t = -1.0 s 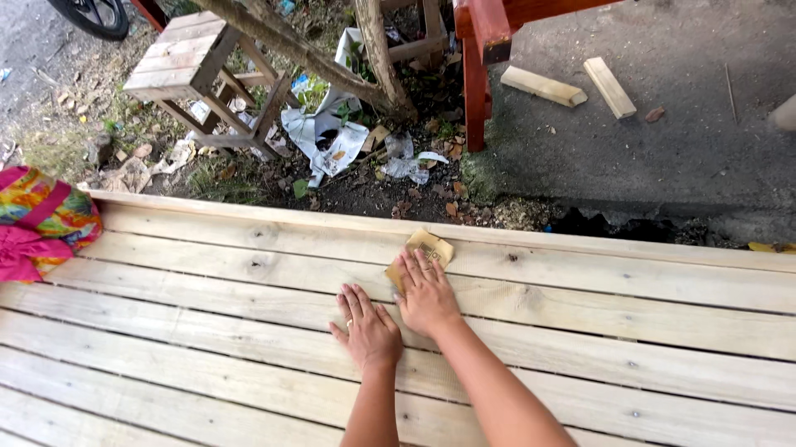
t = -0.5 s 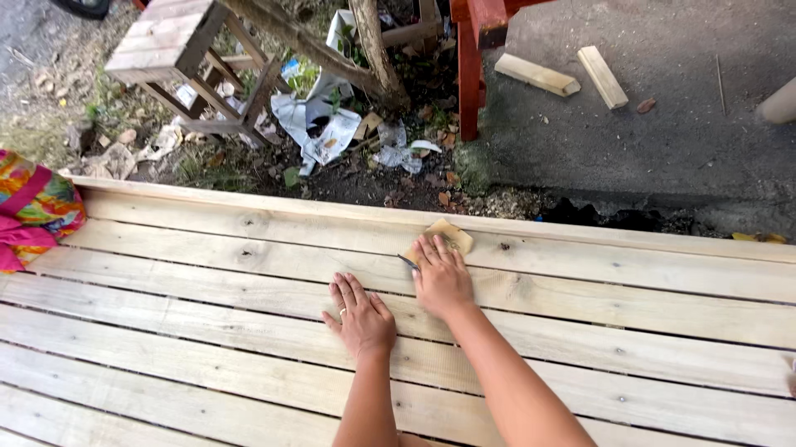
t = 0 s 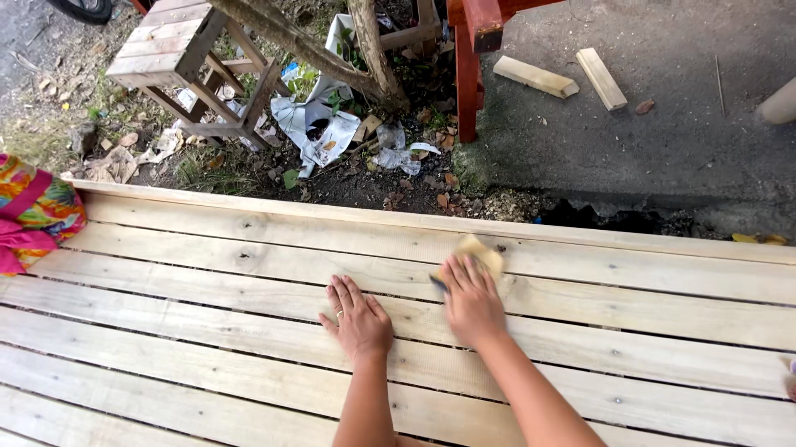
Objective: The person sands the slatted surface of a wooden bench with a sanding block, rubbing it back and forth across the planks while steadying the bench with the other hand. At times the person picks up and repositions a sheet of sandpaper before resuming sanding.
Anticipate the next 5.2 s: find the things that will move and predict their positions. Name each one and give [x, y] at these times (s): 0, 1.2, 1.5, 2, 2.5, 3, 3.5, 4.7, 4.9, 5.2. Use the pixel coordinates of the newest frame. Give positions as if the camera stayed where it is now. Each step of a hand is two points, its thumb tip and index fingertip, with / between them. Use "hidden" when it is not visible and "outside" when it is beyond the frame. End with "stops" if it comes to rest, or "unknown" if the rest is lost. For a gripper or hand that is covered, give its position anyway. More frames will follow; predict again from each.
folded tan and dark gray sandpaper: [471, 262] [520, 267] [546, 322] [510, 259] [505, 260] [515, 293] [494, 212] [540, 285] [430, 284] [472, 279]
left hand: [369, 297]/[342, 276] [367, 297]/[340, 275] [366, 296]/[339, 274] [365, 296]/[339, 273] [367, 291]/[338, 269] [435, 278]/[415, 246] [444, 217]/[456, 210] [366, 314]/[328, 291] stops
right hand: [445, 293]/[445, 259] [491, 292]/[494, 257] [515, 352]/[517, 309] [478, 285]/[486, 251] [474, 292]/[481, 259] [504, 302]/[518, 302] [548, 152]/[534, 161] [539, 297]/[549, 258] [437, 303]/[436, 263] [482, 304]/[479, 267]

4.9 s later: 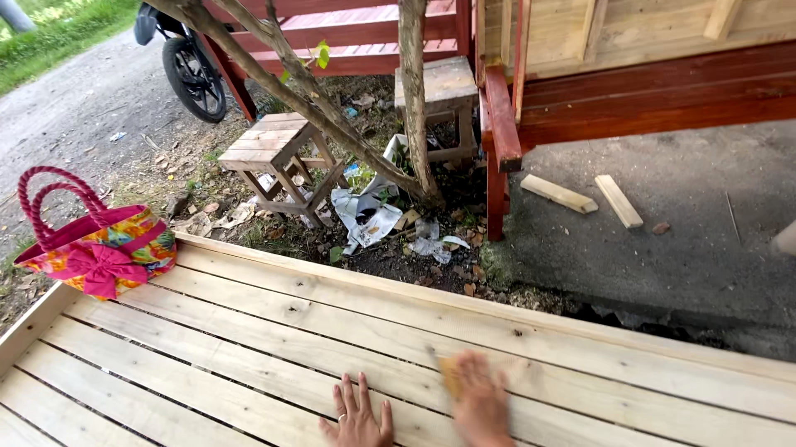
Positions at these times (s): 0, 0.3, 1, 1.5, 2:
folded tan and dark gray sandpaper: [453, 372] [493, 373] [422, 384] [436, 413] [515, 425]
right hand: [458, 393]/[459, 352] [502, 401]/[500, 362] [436, 398]/[424, 359] [443, 410]/[442, 372] [526, 415]/[533, 397]

